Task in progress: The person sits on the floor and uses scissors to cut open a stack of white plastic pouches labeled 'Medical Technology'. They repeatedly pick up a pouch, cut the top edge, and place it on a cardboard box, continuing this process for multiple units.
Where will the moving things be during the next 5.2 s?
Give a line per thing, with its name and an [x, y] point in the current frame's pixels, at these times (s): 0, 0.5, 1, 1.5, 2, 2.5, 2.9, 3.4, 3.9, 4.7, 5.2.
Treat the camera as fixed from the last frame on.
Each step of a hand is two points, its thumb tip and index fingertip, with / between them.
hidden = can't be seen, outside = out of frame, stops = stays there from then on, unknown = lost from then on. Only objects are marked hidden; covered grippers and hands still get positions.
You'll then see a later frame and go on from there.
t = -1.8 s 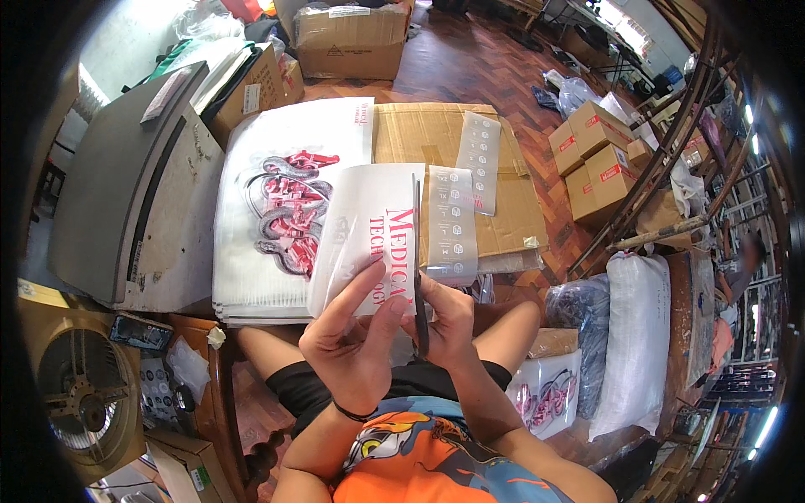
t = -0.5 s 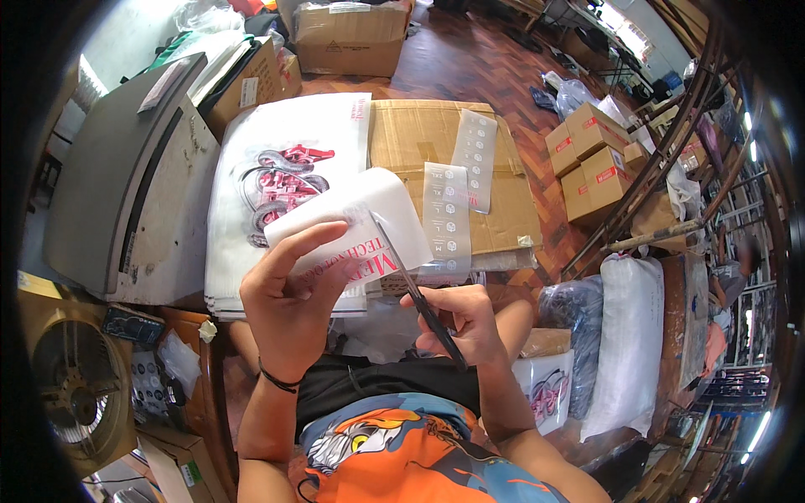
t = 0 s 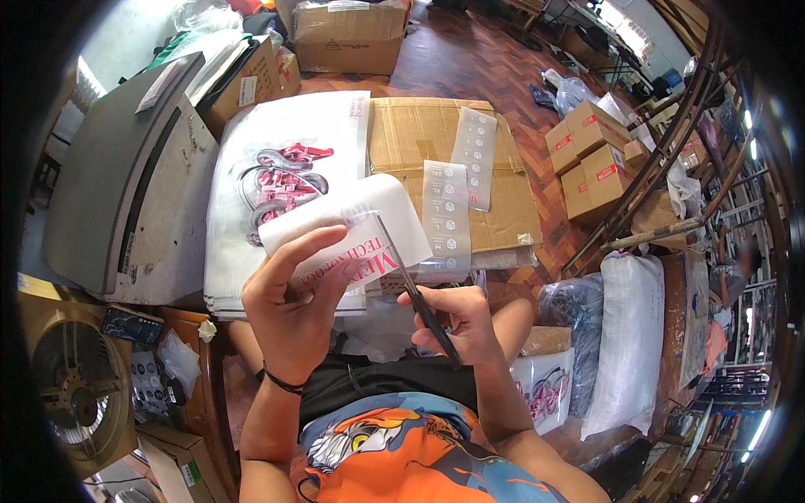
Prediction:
black-handled scissors: [413, 289] [413, 290] [412, 283] [410, 280] [426, 322] [425, 320] [425, 319] [425, 320] [422, 318] [421, 320] [453, 319]
translucent Medical Technology printed film: [350, 231] [351, 230] [359, 232] [358, 230] [380, 272] [382, 275] [382, 274] [383, 273] [383, 273] [395, 282] [379, 276]
left hand: [355, 265]/[338, 229] [352, 264]/[337, 228] [359, 272]/[342, 236] [355, 268]/[336, 231] [347, 295]/[360, 245] [351, 302]/[372, 254] [352, 298]/[376, 252] [348, 301]/[370, 254] [348, 302]/[372, 254] [373, 320]/[391, 270] [369, 319]/[378, 268]
right hand: [406, 340]/[403, 297] [405, 339]/[404, 294] [402, 336]/[401, 292] [401, 331]/[403, 288] [449, 363]/[430, 329] [455, 367]/[431, 330] [454, 366]/[431, 326] [448, 360]/[430, 323] [444, 359]/[431, 321] [437, 355]/[425, 319] [476, 354]/[462, 325]

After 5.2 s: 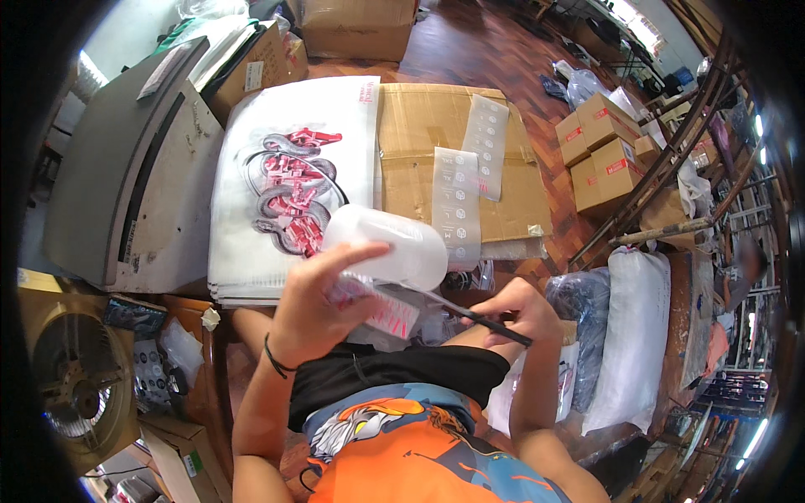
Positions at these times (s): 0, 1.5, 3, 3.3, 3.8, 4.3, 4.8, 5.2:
black-handled scissors: [462, 311] [496, 280] [498, 273] [498, 271] [498, 259] [513, 320] [422, 316] [414, 301]
translucent Medical Technology printed film: [387, 267] [291, 188] hidden hidden hidden hidden hidden hidden
translucent Medical Technology printed film: [457, 206] [457, 206] [457, 206] [457, 206] [442, 245] [458, 239] [411, 210] [377, 200]
left hand: [376, 311]/[386, 258] [265, 196]/[264, 197] [414, 290]/[415, 280] [442, 279]/[440, 271] [436, 297]/[450, 279] [451, 301]/[479, 276] [406, 255]/[408, 217] [388, 253]/[371, 217]
right hand: [484, 348]/[471, 317] [495, 298]/[487, 287] [481, 275]/[487, 276] [481, 272]/[487, 274] [478, 273]/[484, 258] [520, 285]/[504, 261] [401, 342]/[400, 294] [388, 329]/[394, 295]

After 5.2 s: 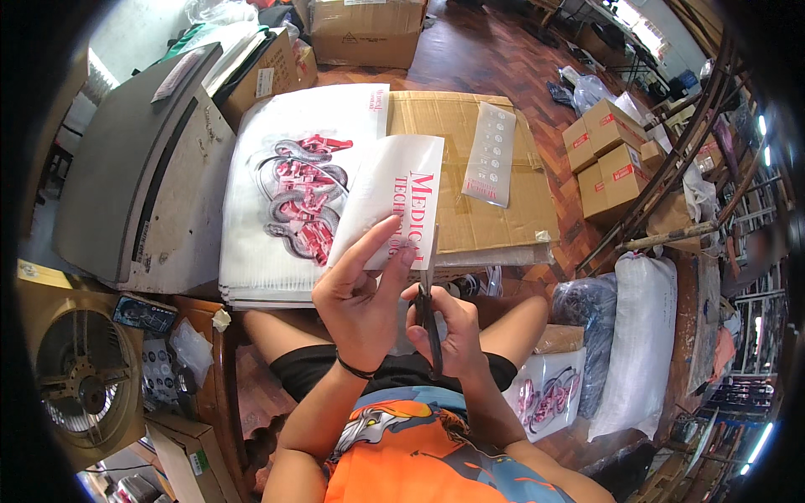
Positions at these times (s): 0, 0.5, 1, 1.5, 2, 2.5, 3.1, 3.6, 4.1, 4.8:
black-handled scissors: [426, 302] [425, 296] [424, 286] [427, 280] [421, 269] [417, 265] [429, 258] [433, 253] [421, 283] [430, 283]
translucent Medical Technology printed film: [392, 204] [393, 210] [389, 207] [395, 210] [386, 216] [382, 217] [392, 222] [398, 228] [365, 231] [379, 233]
left hand: [402, 255]/[387, 219] [404, 260]/[387, 225] [406, 257]/[388, 222] [411, 264]/[394, 227] [404, 272]/[379, 234] [400, 276]/[371, 238] [408, 278]/[384, 240] [414, 284]/[391, 245] [353, 256]/[341, 235] [376, 268]/[370, 238]
right hand: [401, 329]/[407, 296] [398, 327]/[408, 294] [399, 322]/[409, 291] [401, 316]/[415, 281] [396, 305]/[407, 264] [393, 299]/[402, 259] [403, 294]/[414, 256] [410, 288]/[419, 250] [413, 325]/[413, 291] [428, 335]/[424, 288]

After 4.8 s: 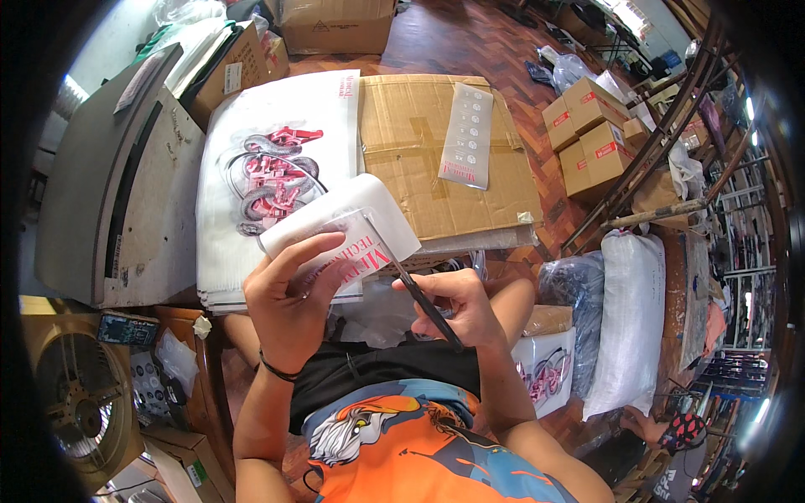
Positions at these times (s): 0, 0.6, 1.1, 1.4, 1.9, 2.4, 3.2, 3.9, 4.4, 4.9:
black-handled scissors: [406, 277] [398, 281] [390, 280] [398, 284] [409, 306] [424, 324] stops
translucent Medical Technology printed film: [346, 229] [339, 239] [326, 236] [333, 239] [348, 266] [383, 289] [389, 280] [383, 276] [381, 277] [388, 282]
left hand: [346, 266]/[336, 235] [338, 278]/[327, 249] [327, 275]/[314, 245] [334, 277]/[320, 246] [338, 295]/[337, 246] [354, 316]/[385, 273] [362, 320]/[395, 273] [356, 322]/[384, 269] [351, 317]/[384, 267] [363, 323]/[394, 272]
right hand: [407, 331]/[400, 282] [402, 332]/[395, 286] [390, 329]/[385, 290] [394, 327]/[393, 291] [425, 356]/[409, 318] [454, 366]/[431, 330] [456, 365]/[432, 330] [443, 354]/[427, 328] [442, 349]/[429, 321] [442, 351]/[431, 321]

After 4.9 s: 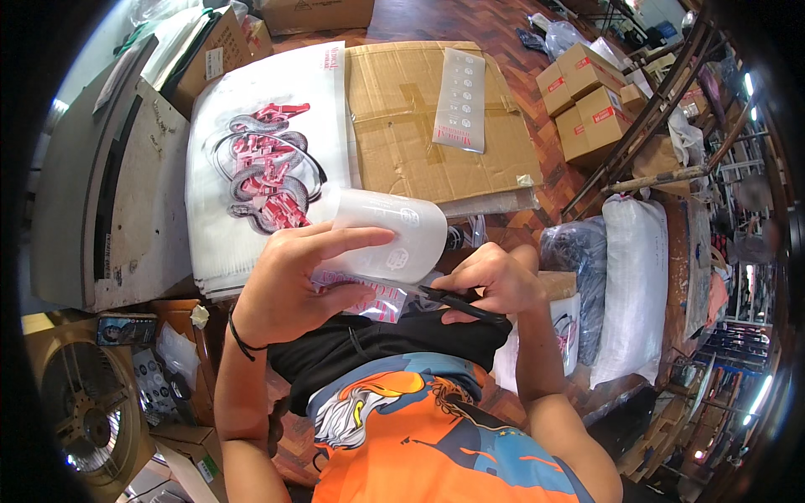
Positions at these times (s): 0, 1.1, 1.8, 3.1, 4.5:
black-handled scissors: [424, 292] [492, 242] [493, 232] [488, 248] [497, 224]
translucent Medical Technology printed film: [384, 249] [402, 255] [368, 287] [111, 85] hidden
translucent Medical Technology printed film: [460, 99] [460, 99] [460, 99] [460, 99] [503, 156]
left hand: [361, 295]/[389, 238] [398, 310]/[404, 260] [365, 291]/[365, 283] [96, 95]/[90, 96] [459, 162]/[470, 149]
right hand: [446, 321]/[433, 290] [490, 278]/[486, 258] [481, 248]/[479, 243] [476, 255]/[484, 251] [476, 240]/[485, 233]

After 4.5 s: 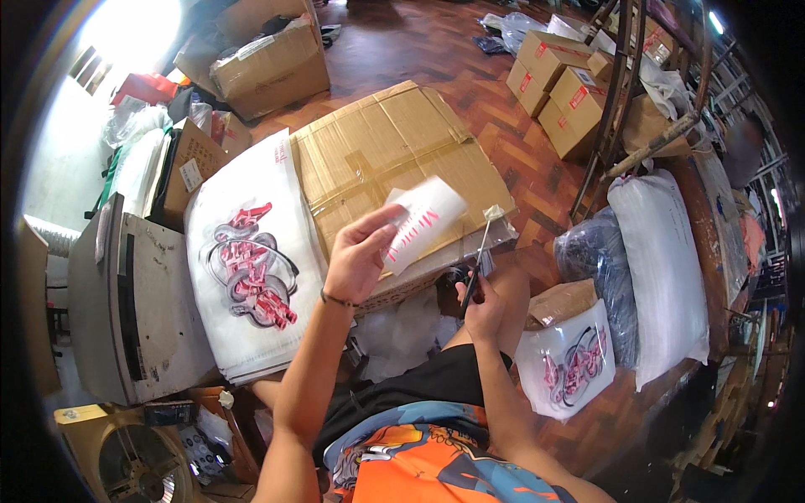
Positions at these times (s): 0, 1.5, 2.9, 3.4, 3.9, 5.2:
black-handled scissors: [478, 265] [364, 332] [362, 330] [354, 325] [358, 321] [367, 310]
translucent Medical Technology printed film: [419, 221] [257, 301] [263, 304] [264, 302] [273, 305] [296, 308]
left hand: [392, 233]/[403, 215] [324, 328]/[301, 306] [328, 338]/[290, 307] [324, 341]/[287, 309] [328, 341]/[291, 309] [342, 345]/[314, 310]
right hand: [460, 288]/[468, 277] [352, 381]/[355, 336] [349, 376]/[353, 330] [344, 374]/[347, 328] [346, 369]/[349, 330] [349, 361]/[352, 308]

